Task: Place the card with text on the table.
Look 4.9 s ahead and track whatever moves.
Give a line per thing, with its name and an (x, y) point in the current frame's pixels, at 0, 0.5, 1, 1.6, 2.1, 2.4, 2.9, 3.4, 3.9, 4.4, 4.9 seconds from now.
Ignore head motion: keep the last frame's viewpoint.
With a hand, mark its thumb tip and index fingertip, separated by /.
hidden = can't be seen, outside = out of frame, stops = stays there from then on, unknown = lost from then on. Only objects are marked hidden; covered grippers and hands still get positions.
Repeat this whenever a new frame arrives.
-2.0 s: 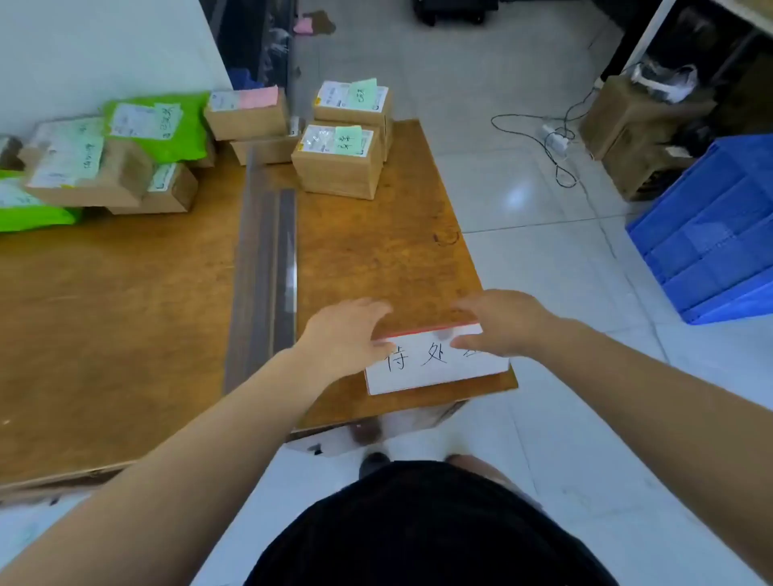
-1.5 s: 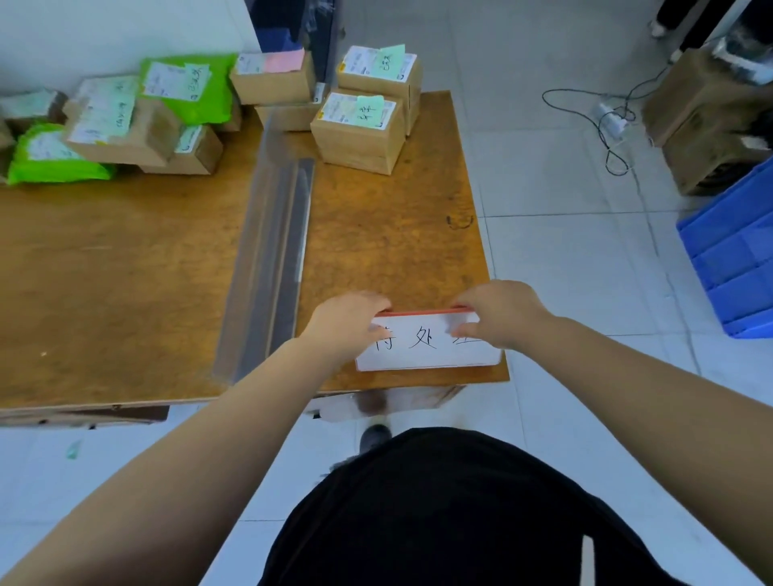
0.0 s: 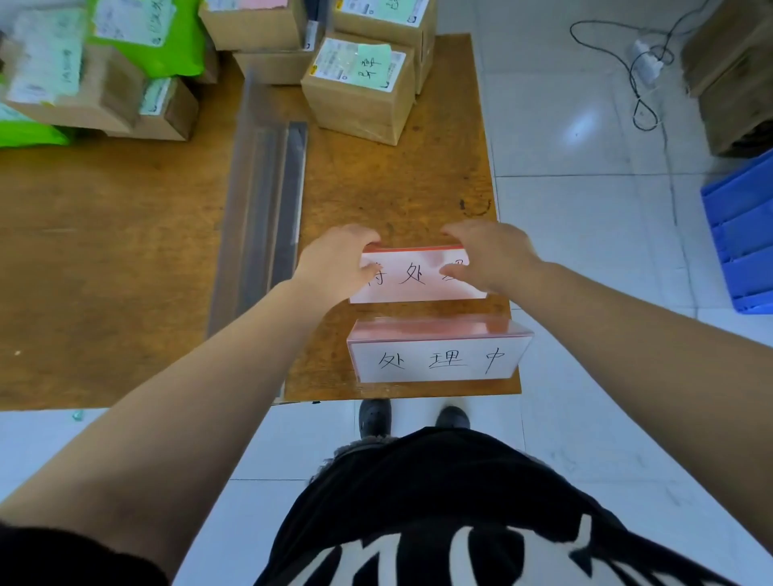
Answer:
white sign card reading 待处理: (417, 274) (420, 278) (420, 278) (420, 278) (422, 272) (381, 294) (412, 332) stops
white sign card reading 处理中: (438, 356) (438, 356) (437, 355) (424, 352) (462, 333) (481, 312) (468, 263) (409, 255) (141, 317) outside outside
left hand: (378, 262)/(378, 236) (395, 322)/(385, 285) (379, 348)/(373, 314) (360, 294)/(354, 264) (366, 267)/(373, 231) (365, 267)/(381, 249) (363, 313)/(370, 293) (296, 286)/(262, 251) (30, 326)/outside outside outside
right hand: (439, 263)/(441, 231) (447, 316)/(453, 276) (471, 348)/(470, 313) (433, 348)/(442, 326) (478, 334)/(484, 307) (501, 322)/(519, 297) (472, 266)/(488, 234) (412, 259)/(424, 223) (162, 297)/(152, 268) (6, 362)/outside outside

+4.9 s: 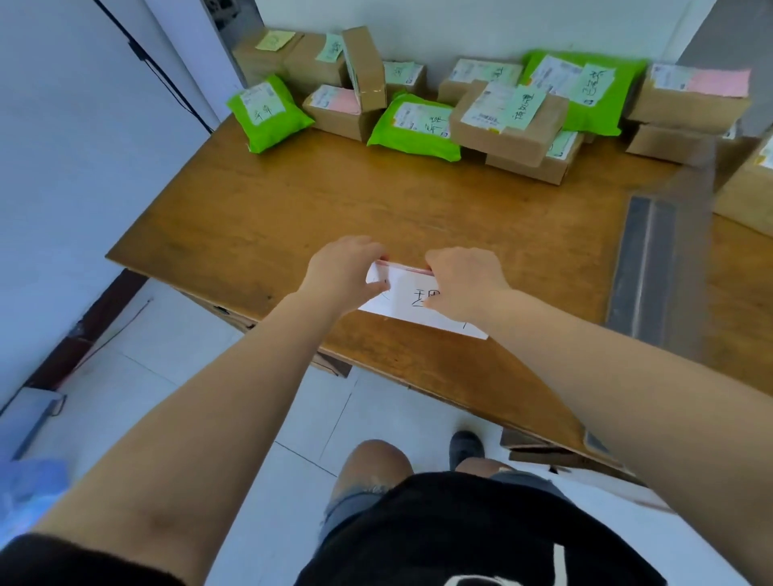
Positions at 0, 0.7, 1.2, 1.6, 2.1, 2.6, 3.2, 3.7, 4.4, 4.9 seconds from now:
white sign card reading 处理中: (420, 297) (320, 267) (413, 289) (489, 348) (512, 371) (490, 362) stops
white sign card reading 已完成: hidden hidden (330, 280) (330, 280) (330, 280) (330, 280) (332, 276) (364, 238) (354, 223) (265, 212)
white sign card reading 异常: hidden hidden hidden hidden hidden hidden hidden (336, 275) (306, 253) (209, 231)
left hand: (390, 279)/(387, 257) (305, 251)/(311, 233) (391, 260)/(404, 234) (462, 316)/(476, 294) (472, 335)/(484, 314) (443, 295)/(445, 263) (317, 260)/(330, 244) (323, 235)/(336, 193) (280, 227)/(295, 217) (183, 210)/(198, 199)
right hand: (425, 289)/(436, 273) (335, 268)/(348, 255) (424, 289)/(449, 271) (501, 346)/(519, 324) (511, 364)/(527, 341) (450, 307)/(473, 271) (340, 272)/(351, 264) (374, 236)/(397, 224) (364, 227)/(380, 205) (279, 215)/(299, 194)

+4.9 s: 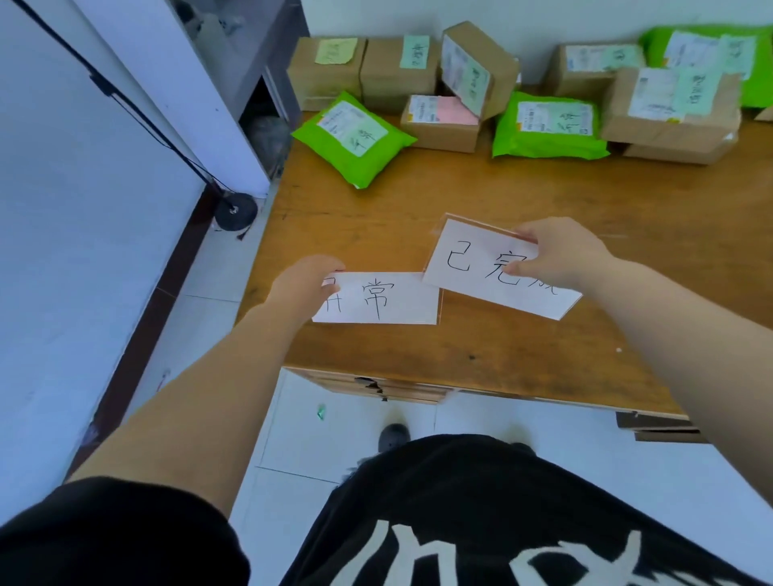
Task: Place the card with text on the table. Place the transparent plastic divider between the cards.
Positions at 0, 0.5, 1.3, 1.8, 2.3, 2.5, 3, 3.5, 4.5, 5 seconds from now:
white sign card reading 已完成: (504, 266) (459, 287) (561, 342) (573, 346) (684, 351) stops
white sign card reading 异常: (376, 297) (322, 304) (291, 304) stops
left hand: (335, 279)/(341, 261) (276, 292)/(282, 272) (523, 329)/(526, 291) (530, 329)/(532, 305) (718, 273)/(713, 220) outside outside outside outside outside
right hand: (502, 265)/(504, 233) (463, 285)/(469, 257) (549, 327)/(539, 302) (560, 329)/(553, 309) outside/(772, 234) outside outside outside outside outside

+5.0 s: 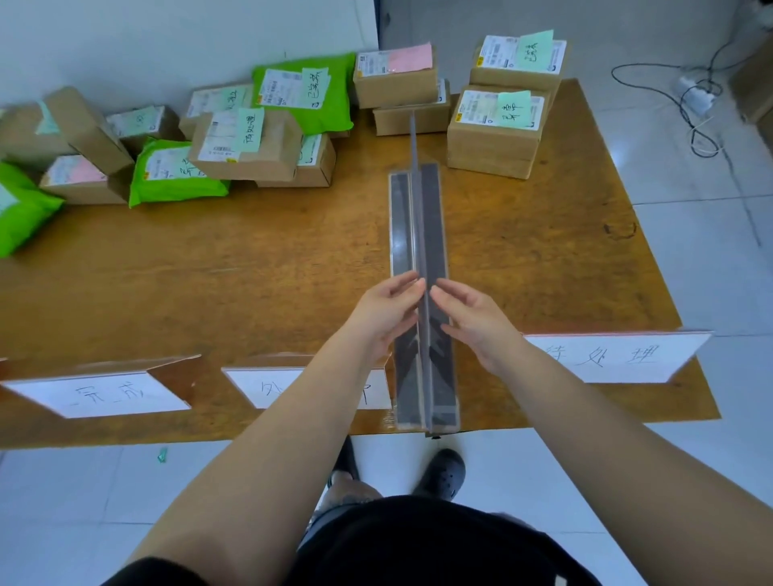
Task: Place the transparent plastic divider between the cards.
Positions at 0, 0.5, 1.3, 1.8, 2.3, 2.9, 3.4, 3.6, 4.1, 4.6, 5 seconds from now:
transparent plastic divider with dark base strips: hidden hidden (420, 293) (412, 278) (201, 292) (48, 362) (96, 350) (101, 358) (115, 372) (171, 358) (194, 331)
left hand: (426, 284)/(419, 271) (399, 280)/(409, 298) (404, 261)/(403, 287) (407, 230)/(417, 245) (183, 214)/(208, 213) (24, 297)/(21, 297) (88, 307)/(89, 303) (87, 315)/(95, 310) (106, 322)/(113, 316) (160, 327)/(167, 318) (185, 319)/(192, 299)
right hand: (426, 290)/(434, 277) (434, 293)/(427, 309) (446, 261)/(434, 260) (434, 227)/(425, 222) (192, 197)/(208, 180) (41, 286)/(14, 303) (79, 310)/(61, 305) (75, 320)/(81, 306) (83, 327)/(90, 317) (140, 346)/(144, 322) (167, 345)/(178, 323)

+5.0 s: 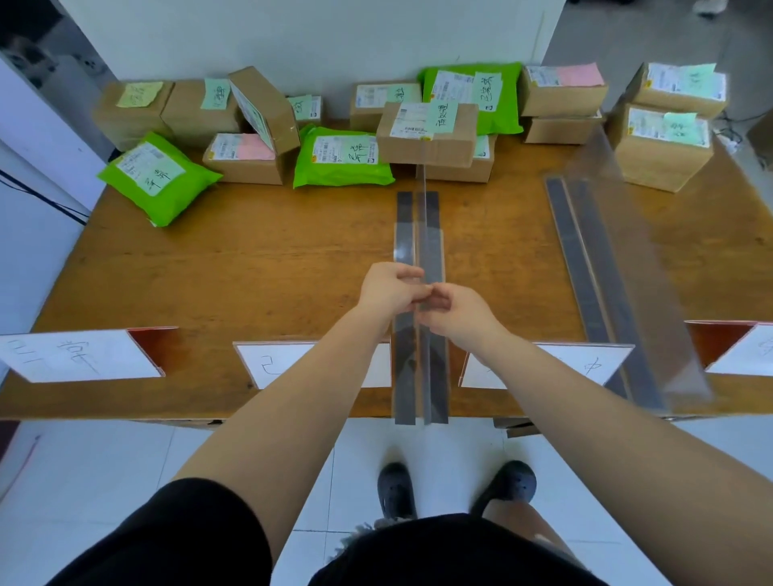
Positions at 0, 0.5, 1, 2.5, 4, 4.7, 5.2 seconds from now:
transparent plastic divider with dark base strips: (420, 304) (420, 302) (419, 302) (414, 287) stops
transparent plastic divider with dark base strips: hidden hidden hidden (639, 287) (662, 297) (708, 288) outside
left hand: (431, 290)/(423, 273) (426, 287)/(421, 269) (428, 261)/(414, 231) (658, 272)/(627, 262) (647, 275)/(641, 292) (678, 248)/(682, 269) outside
right hand: (416, 314)/(413, 295) (412, 314)/(410, 284) (419, 294)/(430, 246) (649, 285)/(636, 263) (690, 290)/(701, 285) (740, 264)/(717, 272) outside

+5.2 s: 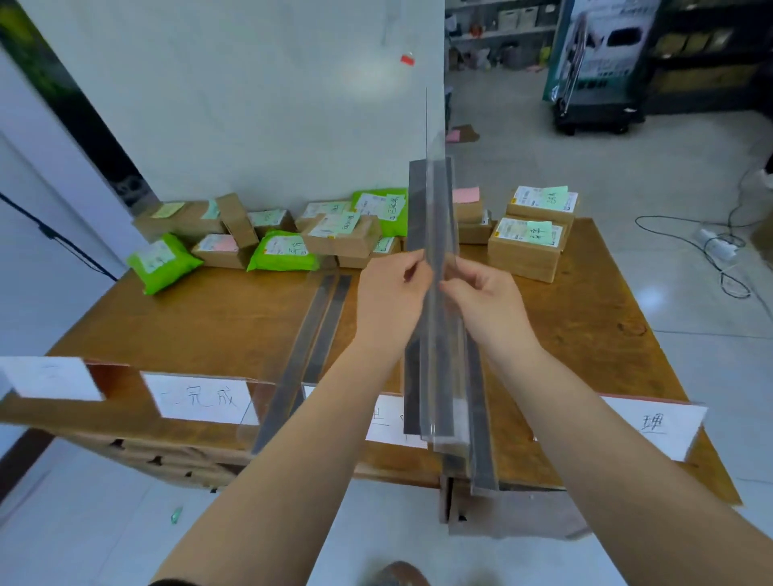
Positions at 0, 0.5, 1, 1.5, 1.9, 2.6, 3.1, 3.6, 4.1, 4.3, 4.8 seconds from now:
transparent plastic divider with dark base strips: (434, 296) (169, 332) outside (25, 326) (65, 324) (95, 336) (114, 333) (114, 334) (115, 333) (118, 333) (113, 341)
left hand: (423, 262)/(431, 285) (132, 298)/(154, 320) outside (9, 296)/(19, 311) (50, 292)/(55, 295) (99, 319)/(99, 320) (122, 326)/(137, 319) (131, 325)/(146, 317) (137, 327)/(154, 314) (140, 325)/(156, 313) (108, 309)/(124, 289)
right hand: (439, 278)/(420, 255) (199, 318)/(178, 294) (21, 353)/outside (65, 313)/(50, 296) (109, 317)/(127, 299) (128, 332)/(140, 316) (120, 340)/(136, 322) (107, 341)/(129, 324) (109, 345)/(113, 323) (113, 343)/(126, 323) (110, 320)/(135, 291)

